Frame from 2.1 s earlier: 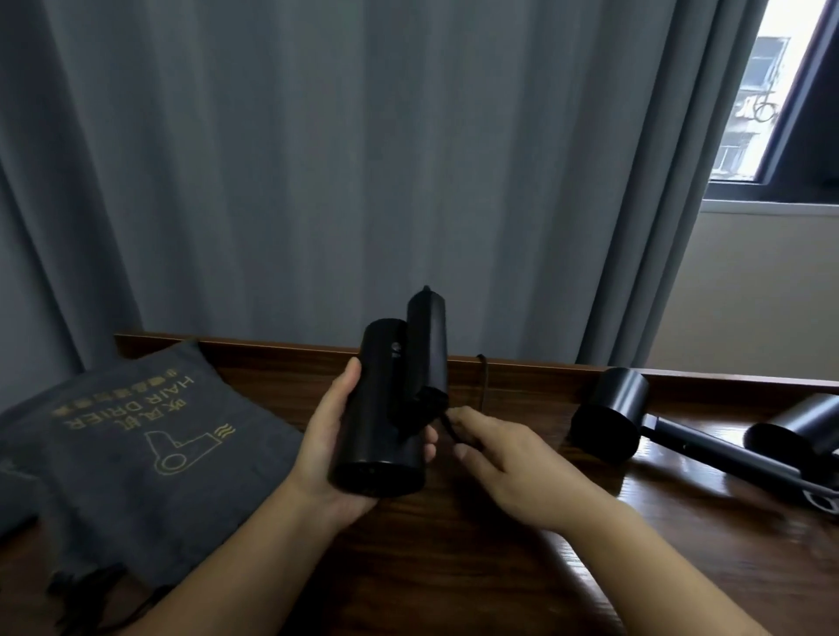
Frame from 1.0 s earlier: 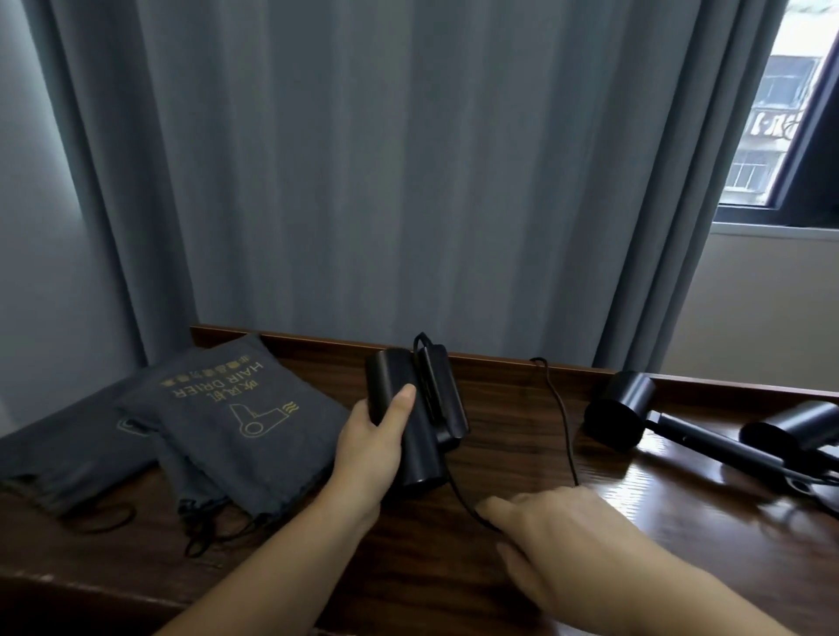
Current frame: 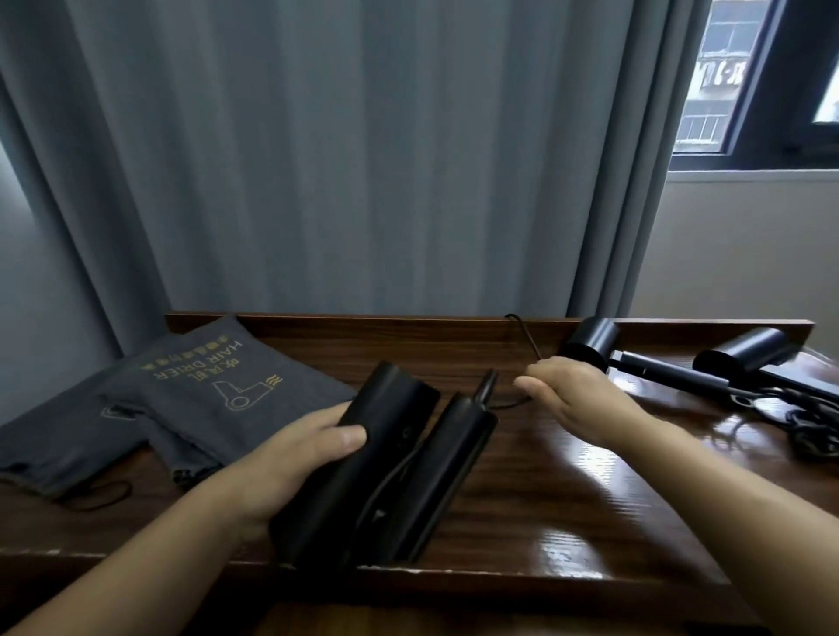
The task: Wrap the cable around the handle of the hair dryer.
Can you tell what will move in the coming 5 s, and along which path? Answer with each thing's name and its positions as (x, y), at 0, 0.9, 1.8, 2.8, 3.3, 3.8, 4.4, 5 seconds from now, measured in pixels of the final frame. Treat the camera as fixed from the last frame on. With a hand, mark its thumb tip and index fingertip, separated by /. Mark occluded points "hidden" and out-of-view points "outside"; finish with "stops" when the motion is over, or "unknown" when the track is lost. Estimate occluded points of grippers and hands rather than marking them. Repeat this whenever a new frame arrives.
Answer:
black hair dryer with cord: (383, 469) (390, 397) (381, 363) (424, 473) (390, 369) (350, 345) (432, 449) (401, 338)
left hand: (375, 439)/(406, 428) (396, 376)/(369, 359) (361, 341)/(386, 346) (429, 464)/(438, 418) (372, 339)/(405, 352) (342, 312)/(337, 326) (442, 434)/(438, 403) (378, 313)/(403, 323)
right hand: (519, 376)/(539, 402) (453, 515)/(465, 519) (474, 414)/(477, 431) (497, 398)/(495, 389) (486, 405)/(488, 431) (461, 476)/(475, 487) (499, 366)/(497, 362) (469, 431)/(480, 448)

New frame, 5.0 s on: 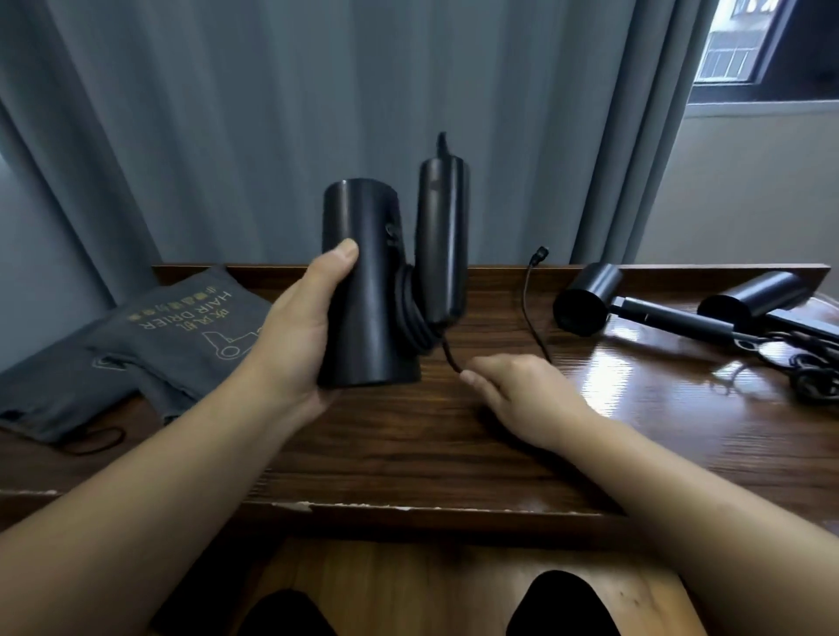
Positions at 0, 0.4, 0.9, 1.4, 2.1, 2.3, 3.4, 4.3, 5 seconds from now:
black hair dryer with cord: (388, 278) (356, 291) (410, 364) (426, 361) (367, 301) (381, 304) (372, 312) (405, 325) (417, 345)
left hand: (358, 246)/(389, 260) (350, 259)/(338, 272) (420, 362)/(409, 313) (408, 338)/(428, 322) (375, 281)/(349, 272) (394, 298)/(357, 270) (355, 281)/(379, 293) (423, 328)/(385, 283) (426, 329)/(408, 302)
right hand: (462, 375)/(473, 392) (441, 431)/(452, 435) (474, 331)/(477, 322) (501, 310)/(502, 312) (437, 410)/(441, 409) (452, 407)/(446, 401) (483, 344)/(496, 361) (437, 328)/(450, 331) (434, 298)/(467, 307)

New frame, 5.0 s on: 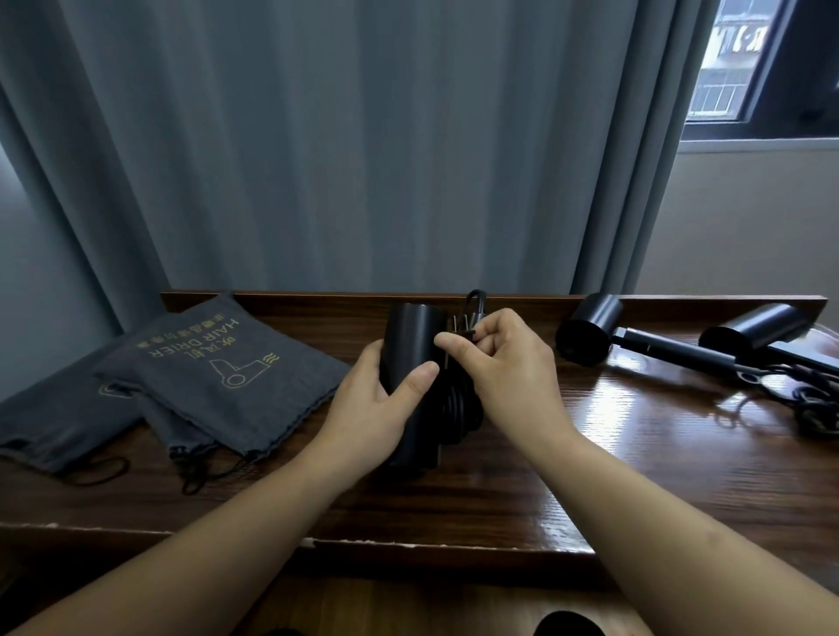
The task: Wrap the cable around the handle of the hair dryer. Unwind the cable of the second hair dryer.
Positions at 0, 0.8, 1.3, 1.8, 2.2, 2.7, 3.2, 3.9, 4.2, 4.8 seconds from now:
black hair dryer with cord: (425, 380) (428, 378) (428, 380) (425, 389) (425, 388) (402, 354) (387, 331) (378, 329) stops
black hair dryer with cord: (624, 338) (624, 338) (624, 338) (624, 338) (624, 338) (624, 338) (624, 338) (624, 338) (623, 338) (587, 352)
left hand: (433, 363)/(414, 336) (448, 374)/(419, 335) (437, 341)/(415, 345) (427, 335)/(411, 361) (434, 407)/(412, 345) (357, 358)/(370, 323) (348, 343)/(362, 300) (550, 331)/(565, 304) (629, 357)/(619, 315) (586, 366)/(582, 317)
right hand: (440, 332)/(472, 341) (460, 348)/(454, 345) (467, 367)/(458, 330) (447, 378)/(466, 323) (436, 430)/(451, 348) (420, 388)/(416, 327) (383, 360)/(387, 309) (570, 366)/(569, 320) (688, 369)/(690, 341) (673, 392)/(682, 382)

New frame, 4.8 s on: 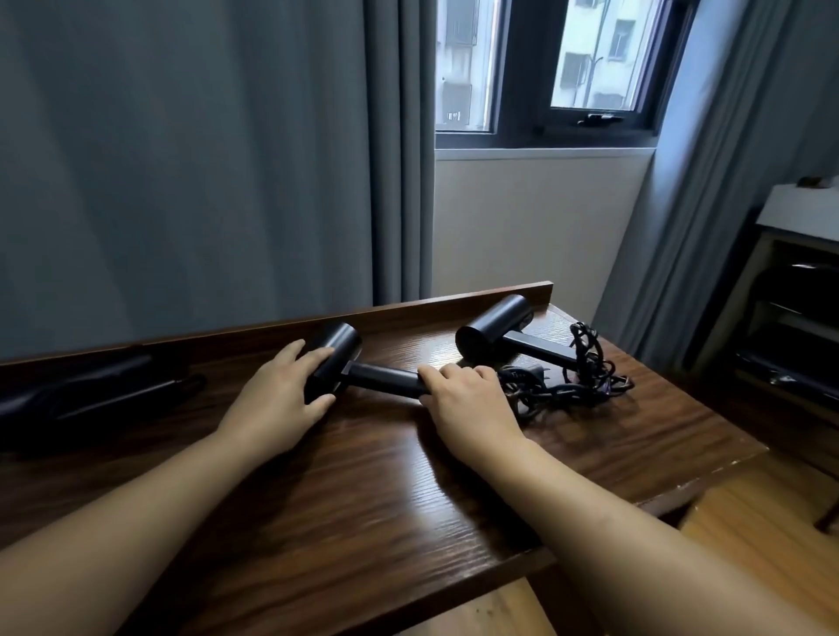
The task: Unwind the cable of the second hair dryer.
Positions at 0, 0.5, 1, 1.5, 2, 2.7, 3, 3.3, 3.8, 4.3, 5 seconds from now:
black hair dryer with cord: (354, 372) (199, 441) outside outside outside outside outside outside outside outside outside
left hand: (334, 396)/(329, 342) (149, 485)/(139, 410) outside (190, 507)/(186, 424) (216, 421)/(214, 397) (178, 378)/(192, 363) (143, 360)/(157, 355) (137, 361)/(158, 365) (170, 390)/(168, 435) (179, 393)/(212, 400) (227, 404)/(234, 387)
right hand: (424, 401)/(431, 389) (277, 464)/(279, 426) (91, 524)/(98, 468) (239, 519)/(256, 428) (254, 436)/(252, 389) (266, 391)/(252, 389) (269, 401)/(249, 401) (240, 431)/(234, 421) (215, 455)/(214, 443) (261, 400)/(251, 388) (245, 373)/(236, 352)

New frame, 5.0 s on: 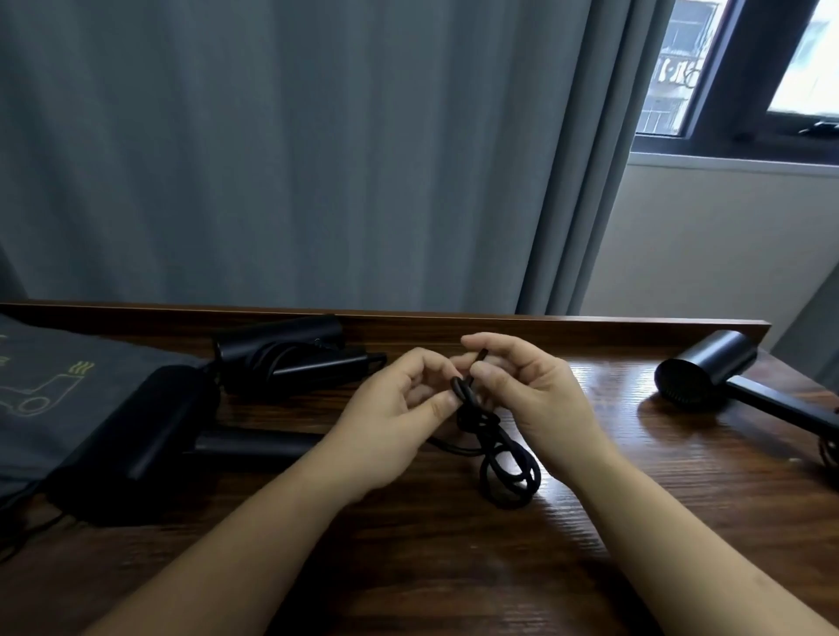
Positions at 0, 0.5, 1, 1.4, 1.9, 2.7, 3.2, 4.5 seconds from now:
black hair dryer with cord: (181, 443) (172, 444) stops
left hand: (452, 399)/(460, 383) (421, 366)/(434, 354) (415, 387)/(440, 360) (446, 395)/(459, 392) (411, 362)/(415, 413) (442, 380)/(461, 393) (428, 379)/(445, 366) (421, 367)/(428, 362)
right hand: (477, 371)/(463, 345) (476, 376)/(472, 374) (476, 383)/(472, 376) (452, 414)/(448, 404) (482, 371)/(471, 396) (460, 403)/(454, 357) (467, 393)/(446, 382) (484, 383)/(472, 372)

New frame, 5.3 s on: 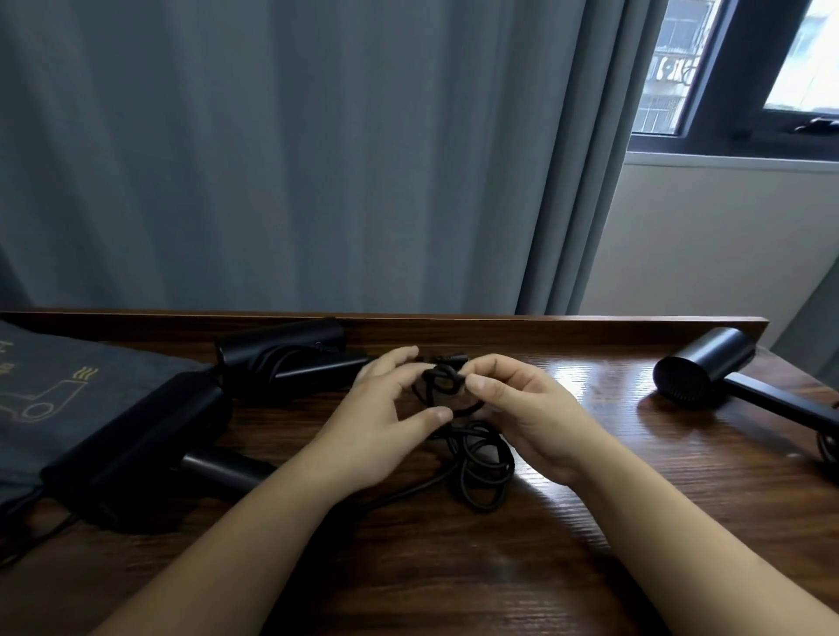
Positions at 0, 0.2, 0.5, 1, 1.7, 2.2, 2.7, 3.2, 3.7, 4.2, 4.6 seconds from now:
left hand: (444, 409)/(451, 369) (431, 388)/(443, 390) (429, 379)/(437, 365) (441, 391)/(451, 370) (435, 387)/(444, 390) (449, 397)/(439, 414) (423, 394)/(430, 328) (419, 366)/(441, 355) (382, 376)/(369, 319) (443, 417)/(453, 413) (442, 421)/(445, 416)
right hand: (466, 378)/(460, 383) (470, 382)/(464, 379) (480, 379)/(488, 377) (449, 398)/(450, 393) (465, 397)/(468, 429) (465, 390)/(453, 390) (465, 373)/(450, 379) (474, 384)/(456, 399) (494, 368)/(482, 375) (471, 397)/(447, 394) (468, 387)/(460, 380)

